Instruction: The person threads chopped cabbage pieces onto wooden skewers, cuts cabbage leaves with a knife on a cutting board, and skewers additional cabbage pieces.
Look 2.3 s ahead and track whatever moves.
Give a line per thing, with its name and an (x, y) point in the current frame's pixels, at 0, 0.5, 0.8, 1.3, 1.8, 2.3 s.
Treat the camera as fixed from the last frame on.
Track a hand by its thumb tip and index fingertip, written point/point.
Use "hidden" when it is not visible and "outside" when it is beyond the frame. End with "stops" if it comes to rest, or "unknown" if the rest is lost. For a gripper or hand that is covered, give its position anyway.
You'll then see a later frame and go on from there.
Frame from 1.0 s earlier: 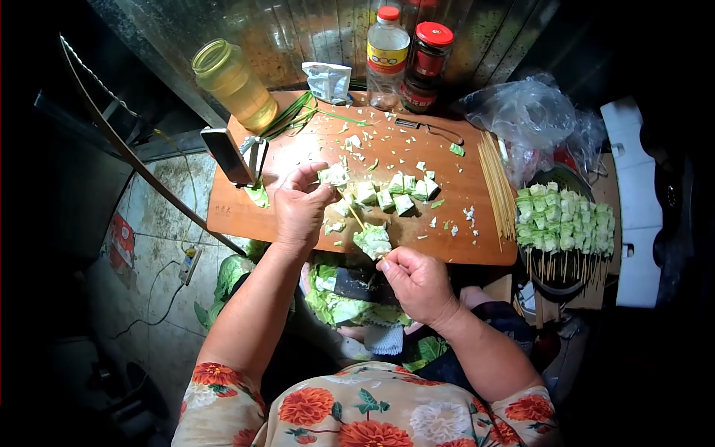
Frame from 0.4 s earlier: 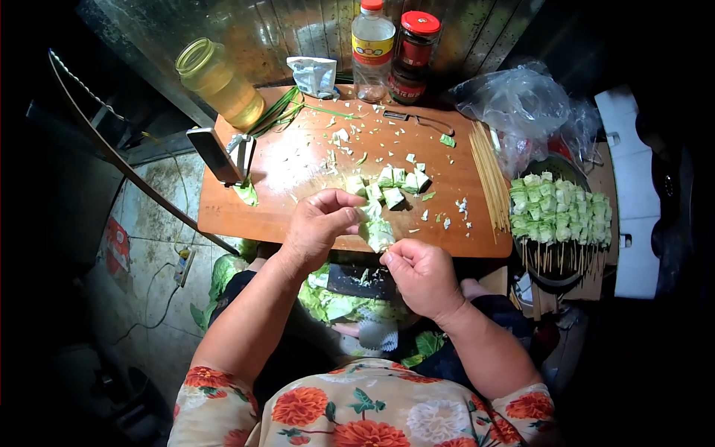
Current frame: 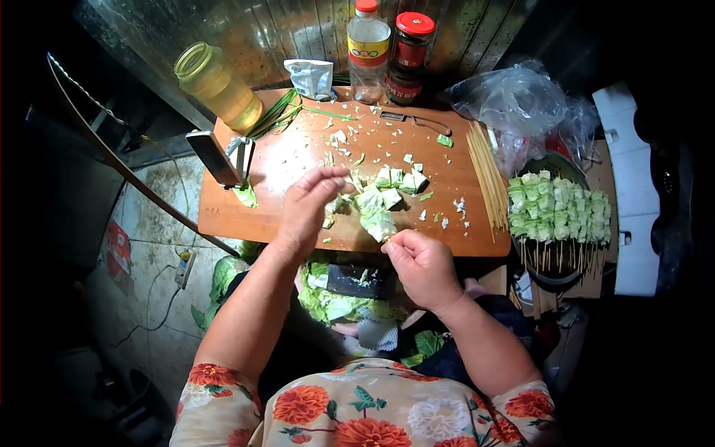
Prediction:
pale green cabbage chunk: (369, 201) (373, 201) (369, 204) (356, 211) (361, 207) (362, 208)
whitish cabbage chunk: (334, 203) (335, 201) (336, 202) (324, 166) (324, 162) (328, 161)
left hand: (337, 181)/(343, 175) (337, 203)/(331, 196) (341, 210)/(334, 208) (322, 170)/(317, 155) (325, 167)/(315, 151) (331, 169)/(321, 150)

